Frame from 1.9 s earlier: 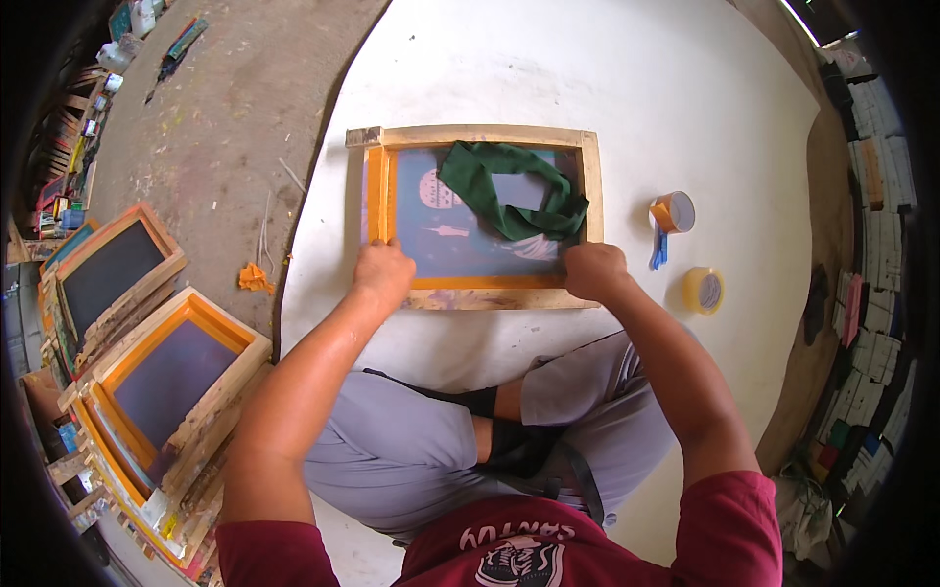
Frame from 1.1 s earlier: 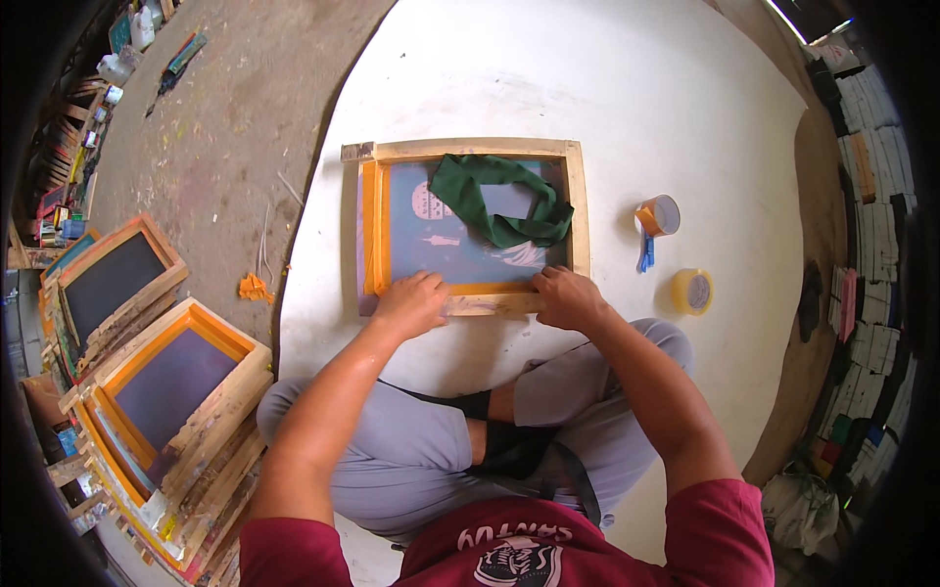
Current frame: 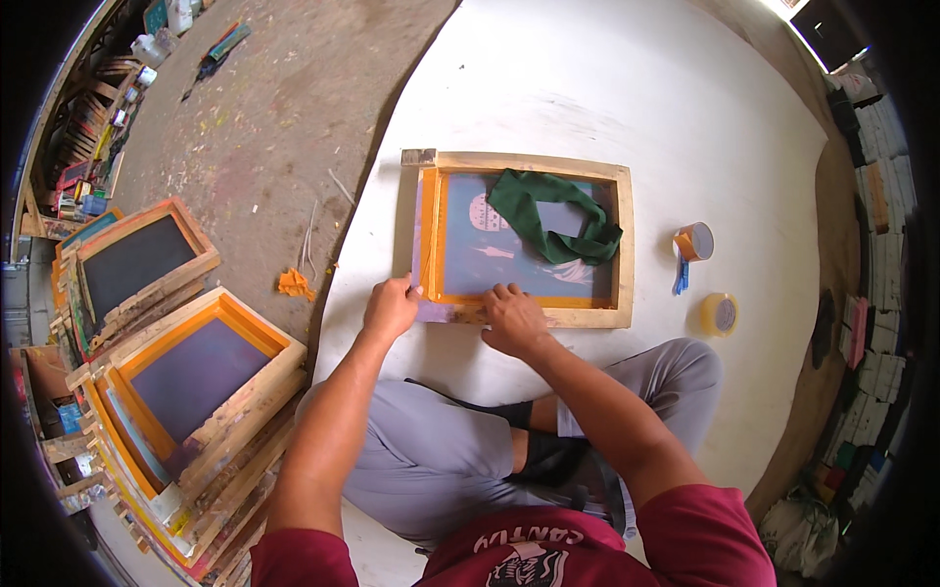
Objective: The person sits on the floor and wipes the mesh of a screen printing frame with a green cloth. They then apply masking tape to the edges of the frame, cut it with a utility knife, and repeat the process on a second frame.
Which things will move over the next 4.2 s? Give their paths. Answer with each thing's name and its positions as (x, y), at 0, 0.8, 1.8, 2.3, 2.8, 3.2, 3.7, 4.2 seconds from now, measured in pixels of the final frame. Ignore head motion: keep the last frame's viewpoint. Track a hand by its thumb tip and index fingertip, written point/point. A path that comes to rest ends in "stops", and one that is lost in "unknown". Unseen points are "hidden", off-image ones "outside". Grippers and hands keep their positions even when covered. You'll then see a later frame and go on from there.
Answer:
green cloth: (552, 216) (552, 216) (539, 216) (517, 223) (516, 228) (526, 233) (525, 235) (533, 236)
left hand: (420, 288)/(408, 275) (426, 285)/(413, 276) (420, 276)/(417, 291) (428, 275)/(425, 280) (431, 275)/(426, 280) (433, 274)/(427, 278) (431, 272)/(427, 275) (426, 270)/(418, 286)
right hand: (491, 329)/(493, 305) (441, 332)/(441, 302) (505, 271)/(508, 263) (443, 296)/(440, 276) (439, 297)/(437, 288) (433, 307)/(434, 290) (438, 299)/(432, 286) (492, 308)/(489, 306)

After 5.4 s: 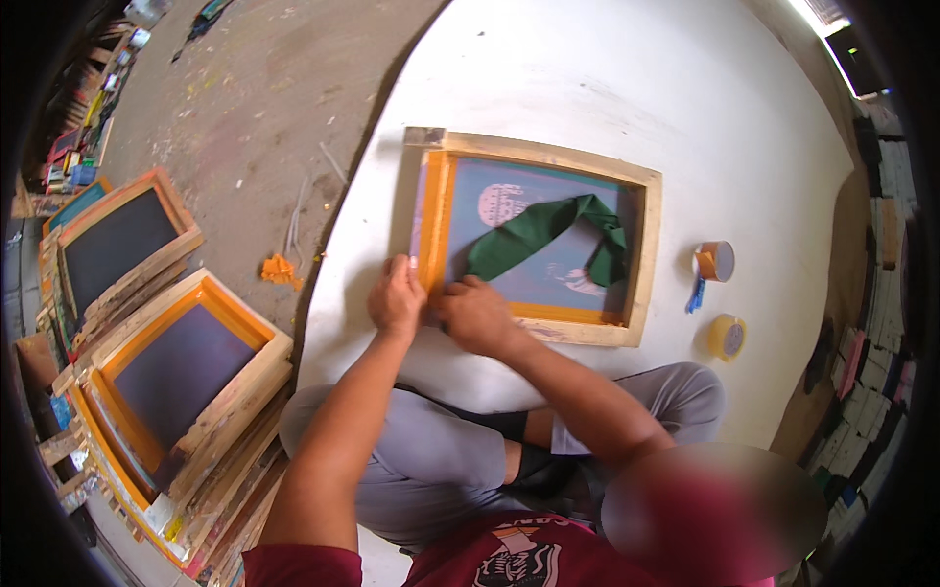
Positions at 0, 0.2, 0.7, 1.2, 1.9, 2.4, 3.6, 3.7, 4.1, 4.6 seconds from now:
wooden screen printing frame with blue mesh: (535, 238) (533, 239) (541, 248) (546, 254) (542, 252) (544, 249) (542, 256) stops
green cloth: (552, 230) (551, 234) (576, 258) (589, 282) (596, 289) (538, 287) (564, 289) (569, 292) (582, 299) (581, 301)
right hand: (453, 317)/(441, 312) (458, 323)/(474, 310) (490, 343)/(513, 333) (579, 350)/(595, 354) (606, 337)/(608, 322) (484, 339)/(495, 331) (528, 344)/(554, 336) (545, 355)/(570, 344) (561, 347)/(590, 348) (532, 351)/(571, 344)

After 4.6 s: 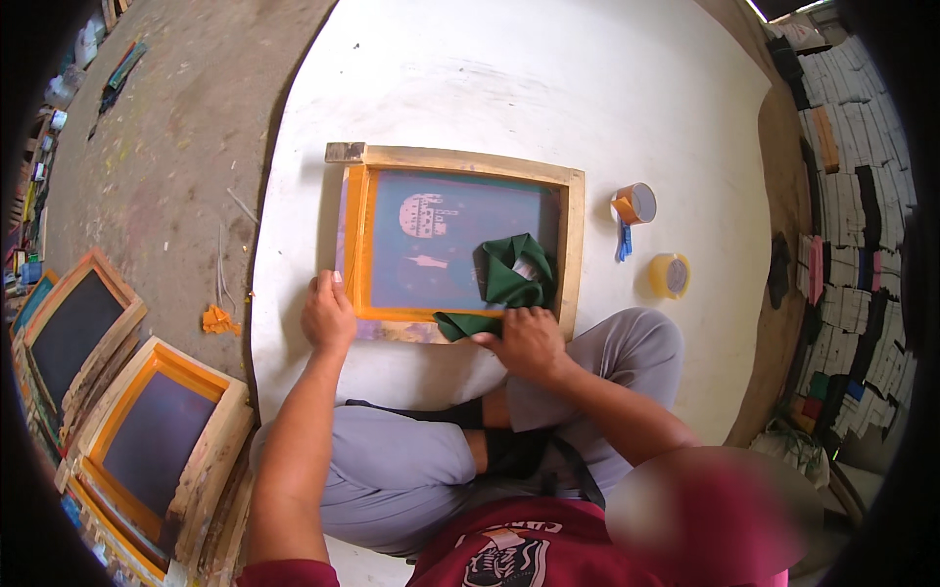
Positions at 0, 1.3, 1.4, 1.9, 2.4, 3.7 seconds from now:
green cloth: (511, 279) (420, 268) (447, 265) (464, 265) (480, 282) (487, 298)
left hand: (337, 275)/(334, 283) (341, 276)/(339, 284) (340, 277)/(337, 286) (336, 277)/(334, 284) (336, 273)/(333, 281) (388, 334)/(364, 353)
right hand: (473, 339)/(512, 323) (406, 339)/(414, 302) (463, 338)/(476, 303) (432, 350)/(449, 310) (422, 362)/(445, 308) (547, 256)/(556, 210)

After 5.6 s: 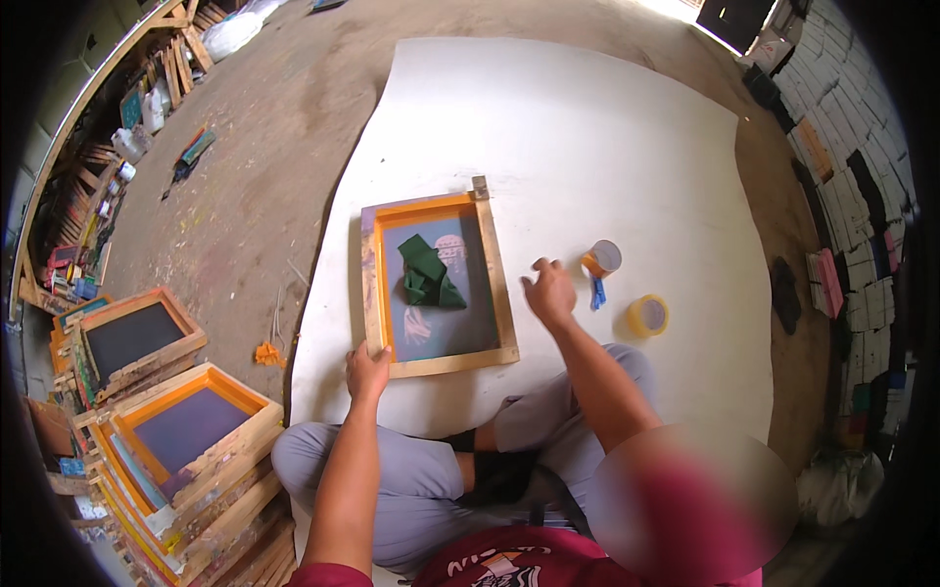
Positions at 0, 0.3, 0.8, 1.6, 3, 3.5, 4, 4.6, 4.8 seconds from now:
orange tape roll: (601, 258) (602, 254) (606, 254) (479, 286) (477, 358) (510, 352) (556, 330) stops
strip of orange tape: hidden hidden hidden hidden hidden (441, 326) (435, 322) (458, 337) (458, 340)
left hand: (388, 346)/(370, 341) (387, 345)/(366, 339) (384, 343)/(365, 335) (486, 299)/(478, 269) (434, 302)/(435, 308) (410, 313)/(410, 324) (334, 314)/(338, 323) (389, 339)/(386, 344) (396, 344)/(390, 349)
right hand: (518, 283)/(528, 273) (592, 263)/(597, 250) (588, 261)/(588, 256) (499, 274)/(501, 273) (460, 364)/(478, 310) (487, 355)/(492, 308) (536, 345)/(540, 300) (545, 339)/(548, 314) (544, 341)/(547, 317)

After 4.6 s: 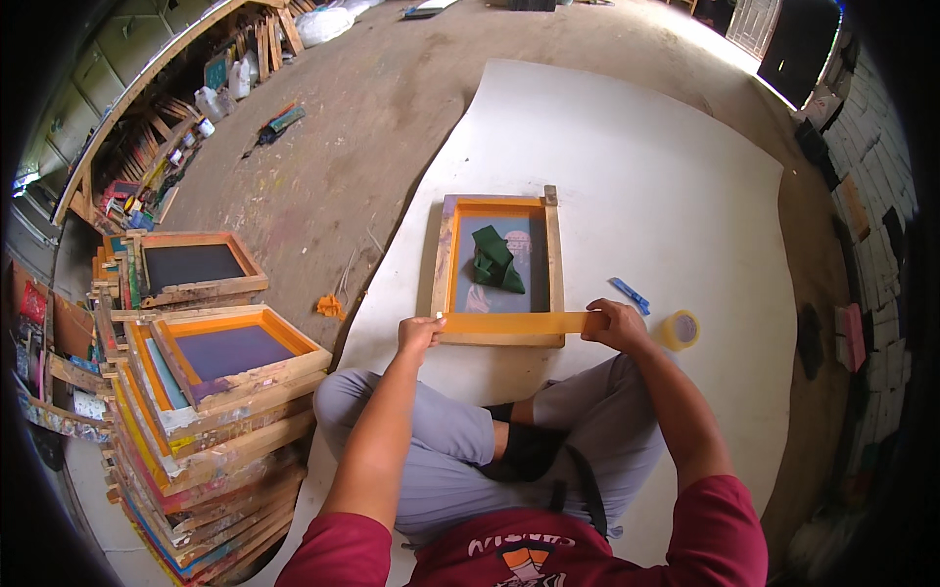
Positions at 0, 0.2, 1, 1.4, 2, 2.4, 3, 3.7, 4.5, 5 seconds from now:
blue utility knife: (630, 295) (630, 295) (630, 295) (630, 295) (630, 295) (625, 289) (580, 316) (561, 334) (557, 348) (594, 316)
right hand: (587, 334)/(592, 312) (585, 338)/(590, 318) (587, 335)/(589, 327) (582, 342)/(590, 326) (541, 333)/(569, 308) (631, 298)/(637, 291) (579, 325)/(587, 307) (560, 347)/(563, 327) (558, 362)/(560, 342) (589, 326)/(605, 325)

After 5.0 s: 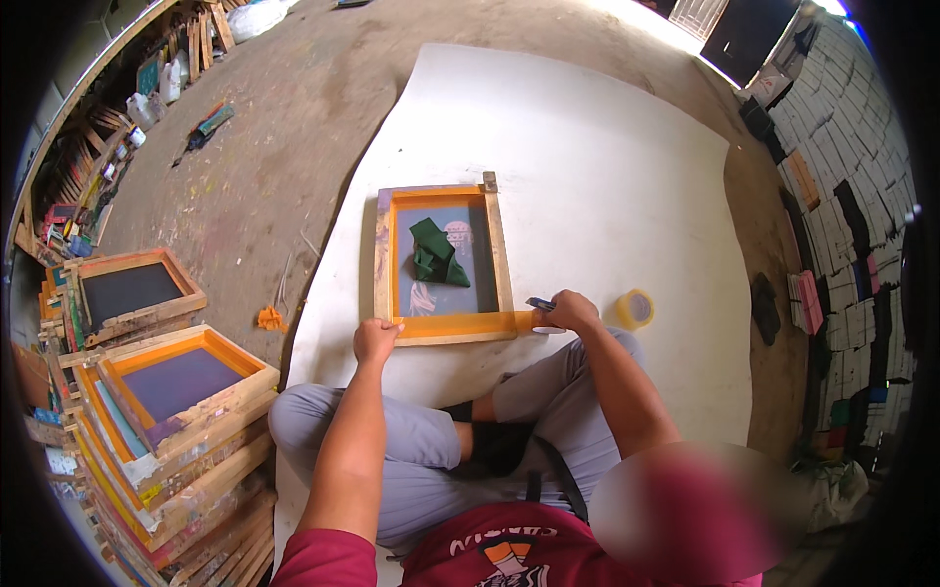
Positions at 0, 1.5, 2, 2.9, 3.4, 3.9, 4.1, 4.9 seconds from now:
orange tape roll: (549, 320) (596, 255) stops
blue utility knife: (542, 304) (584, 285) stops
strip of orange tape: (455, 324) (445, 316) (446, 306) (444, 316) (440, 316) (443, 321) (443, 327) (446, 335)
left hand: (401, 327)/(392, 334) (397, 315)/(390, 319) (395, 309)/(390, 313) (389, 319)/(385, 322) (385, 320)/(376, 308) (391, 324)/(384, 323) (393, 329)/(391, 328) (390, 337)/(392, 339)
right hand: (538, 314)/(555, 312) (492, 313)/(492, 305) (499, 298)/(498, 297) (500, 311)/(506, 307) (499, 315)/(501, 312) (505, 322)/(496, 316) (500, 323)/(495, 321) (498, 330)/(498, 334)

